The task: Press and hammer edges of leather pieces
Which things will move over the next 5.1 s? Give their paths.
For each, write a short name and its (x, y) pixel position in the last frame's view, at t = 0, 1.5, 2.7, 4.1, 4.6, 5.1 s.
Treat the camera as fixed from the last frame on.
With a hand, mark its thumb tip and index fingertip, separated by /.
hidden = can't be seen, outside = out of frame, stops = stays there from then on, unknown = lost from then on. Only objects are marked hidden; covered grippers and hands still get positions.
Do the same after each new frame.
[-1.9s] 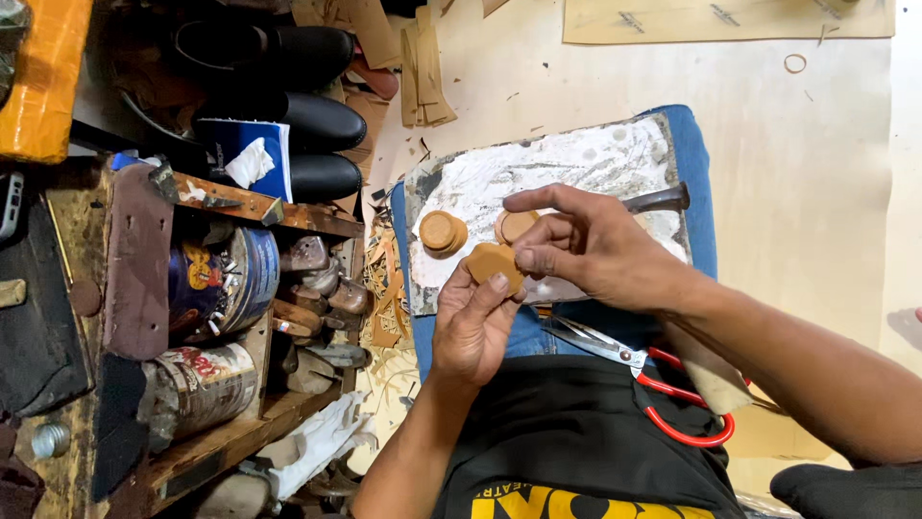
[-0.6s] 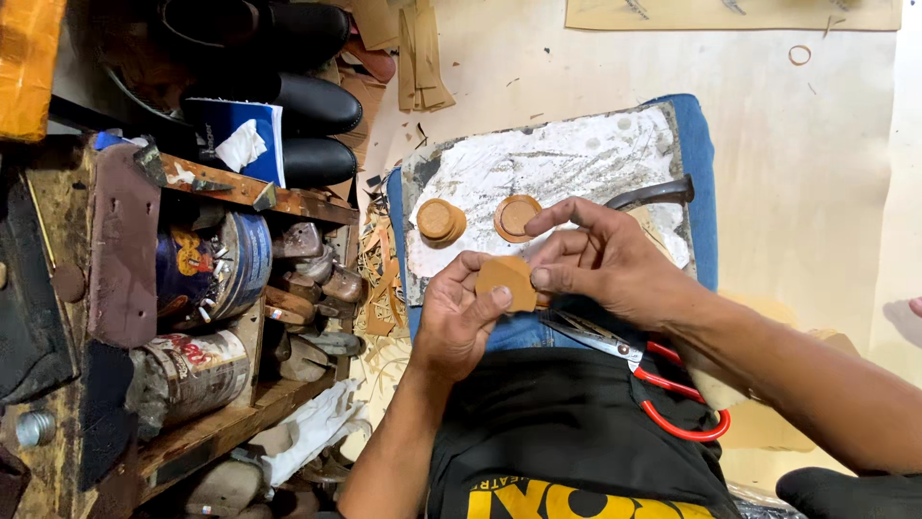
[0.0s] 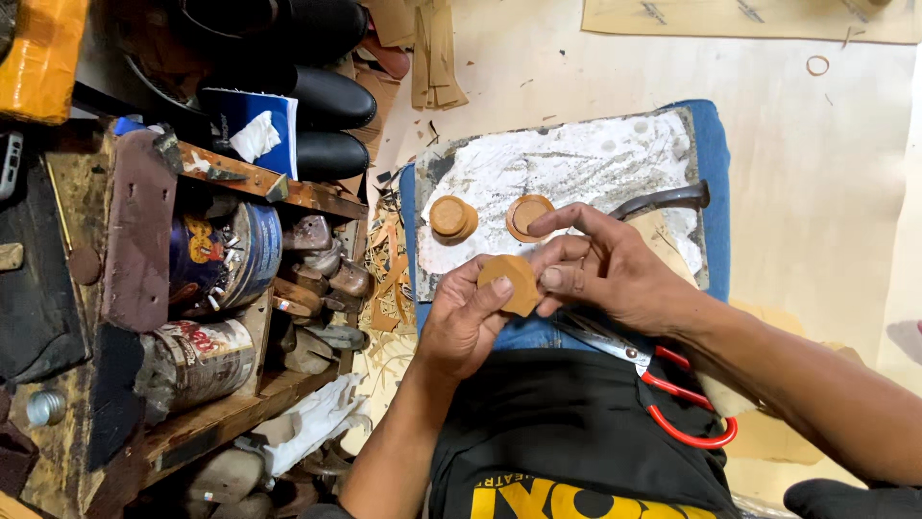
left hand: (505, 281)/(509, 272) (537, 295)/(545, 270) (498, 282)/(502, 272) (505, 290)/(497, 265) (508, 282)/(503, 271) (507, 282)/(506, 270)
right hand: (544, 280)/(532, 232) (474, 269)/(418, 198) (531, 271)/(520, 219) (532, 278)/(537, 237) (532, 278)/(530, 242) (533, 275)/(527, 239)

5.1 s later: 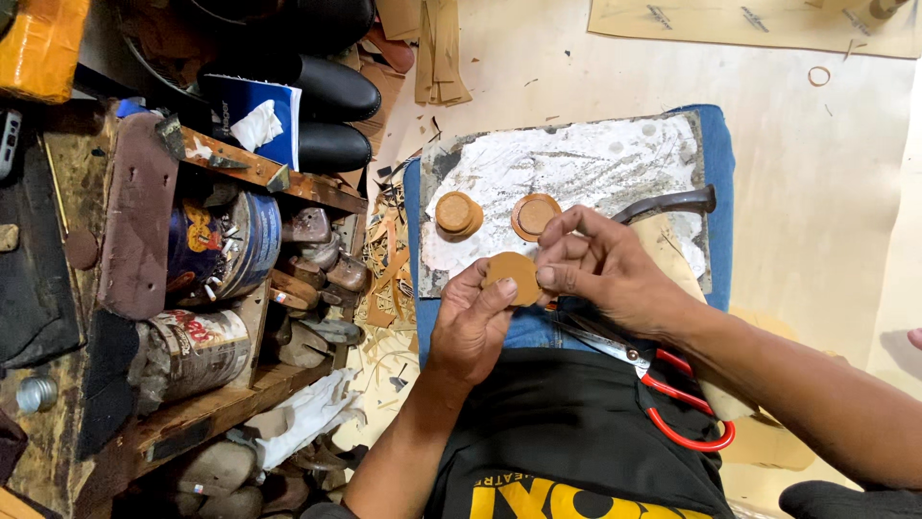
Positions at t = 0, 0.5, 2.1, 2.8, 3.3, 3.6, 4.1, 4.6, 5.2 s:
left hand: (516, 281)/(514, 270) (525, 265)/(519, 255) (548, 294)/(556, 273) (543, 284)/(531, 260) (549, 297)/(538, 268) (543, 287)/(536, 261) (548, 279)/(544, 253) (537, 278)/(534, 271) (500, 264)/(514, 265)
right hand: (542, 276)/(536, 240) (479, 314)/(467, 273) (469, 240)/(446, 194) (540, 162)/(509, 143) (477, 221)/(447, 185) (449, 260)/(427, 206) (464, 222)/(442, 179) (470, 218)/(444, 178) (514, 243)/(509, 255)

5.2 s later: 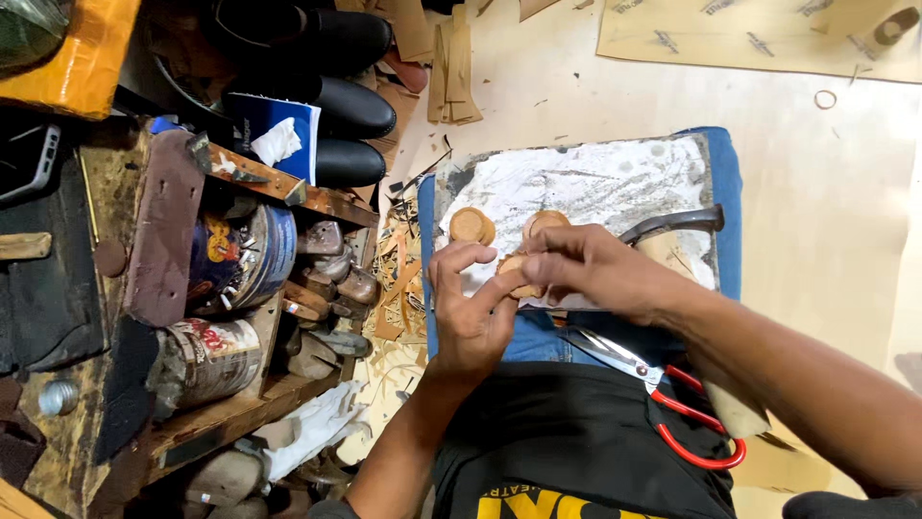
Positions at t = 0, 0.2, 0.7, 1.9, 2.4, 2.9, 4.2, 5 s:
round tan leather piece with crimped edge: (519, 275) (528, 276) (522, 292) (533, 321) (536, 322) (546, 329) (542, 333) (554, 344)
left hand: (512, 278)/(525, 279) (521, 300)/(524, 278) (521, 285)/(518, 265) (536, 317)/(536, 297) (542, 312)/(548, 294) (551, 315)/(557, 298) (547, 331)/(548, 308) (559, 341)/(558, 322)
right hand: (526, 258)/(520, 269) (533, 280)/(523, 250) (548, 286)/(537, 279) (556, 315)/(552, 317) (560, 316)/(552, 319) (567, 317)/(559, 322) (563, 321)/(560, 323) (575, 334)/(570, 337)

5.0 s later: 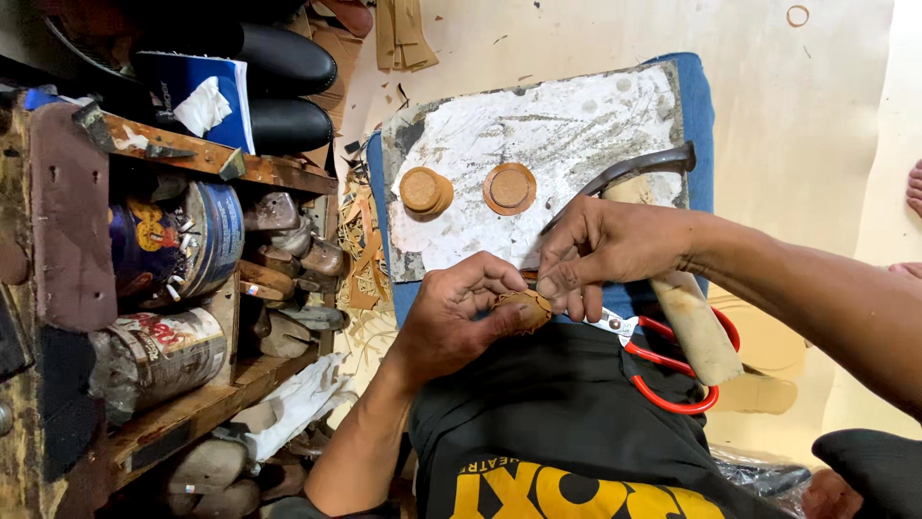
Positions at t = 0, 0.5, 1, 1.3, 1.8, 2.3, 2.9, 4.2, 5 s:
round tan leather piece with crimped edge: (523, 311) (525, 317) (523, 307) (522, 297) (528, 296) (522, 285) (515, 277) stops
left hand: (528, 308)/(526, 287) (528, 308)/(532, 291) (528, 300)/(528, 280) (527, 290)/(521, 270) (537, 291)/(536, 258) (524, 278)/(525, 253) (516, 267)/(518, 245) (516, 263)/(514, 237) (510, 255)/(507, 239)
right hand: (545, 298)/(540, 301) (548, 304)/(544, 308) (545, 292)/(544, 299) (540, 282)/(541, 289) (549, 287)/(551, 292) (544, 279)/(542, 285) (535, 267)/(537, 279) (536, 261)/(536, 269) (533, 259)/(533, 265)

